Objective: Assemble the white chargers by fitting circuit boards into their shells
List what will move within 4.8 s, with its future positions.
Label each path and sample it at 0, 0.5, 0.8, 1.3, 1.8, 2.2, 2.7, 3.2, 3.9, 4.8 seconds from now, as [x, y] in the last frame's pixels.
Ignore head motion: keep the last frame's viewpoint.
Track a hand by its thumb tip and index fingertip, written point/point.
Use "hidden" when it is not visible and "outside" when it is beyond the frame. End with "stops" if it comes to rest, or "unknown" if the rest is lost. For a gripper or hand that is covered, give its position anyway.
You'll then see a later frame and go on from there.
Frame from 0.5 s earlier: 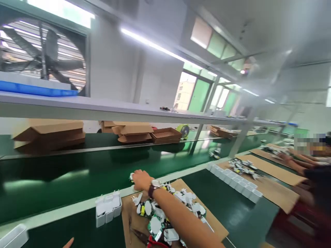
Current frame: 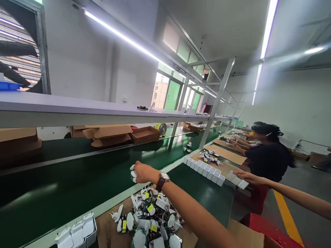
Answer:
circuit board with white plug cap: [134, 174] [134, 194] hidden hidden hidden hidden hidden hidden hidden hidden
right hand: [133, 176]/[134, 170] [134, 199]/[121, 193] outside outside outside outside outside outside outside outside

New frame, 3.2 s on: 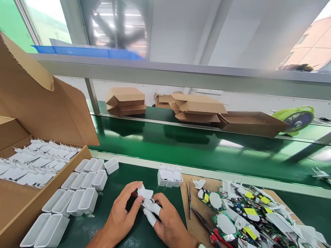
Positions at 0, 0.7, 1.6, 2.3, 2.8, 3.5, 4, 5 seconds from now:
white charger with plug cap: [145, 198] [144, 198] [150, 194] [150, 194] [147, 196] [148, 196] [151, 203] [150, 197]
left hand: [139, 196]/[142, 184] [133, 190]/[137, 179] [139, 200]/[139, 178] [145, 191]/[145, 174] [140, 187]/[145, 183] [139, 189]/[143, 187] [150, 210]/[144, 186] [146, 210]/[154, 196]
right hand: [149, 209]/[141, 204] [150, 208]/[138, 198] [158, 204]/[150, 192] [162, 210]/[150, 200] [158, 208]/[149, 192] [155, 209]/[148, 201] [156, 201]/[148, 201] [154, 211]/[154, 189]

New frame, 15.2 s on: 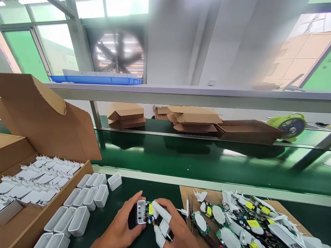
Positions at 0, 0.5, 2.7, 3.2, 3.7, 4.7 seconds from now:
circuit board with yellow transformer and plug cap: [152, 212] [149, 215] hidden hidden [145, 210] [144, 203]
right hand: [163, 227]/[152, 205] [163, 243]/[151, 226] unknown

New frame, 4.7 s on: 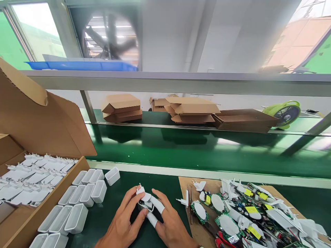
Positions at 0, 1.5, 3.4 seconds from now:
left hand: [142, 210]/[146, 195] [147, 214]/[148, 196] unknown

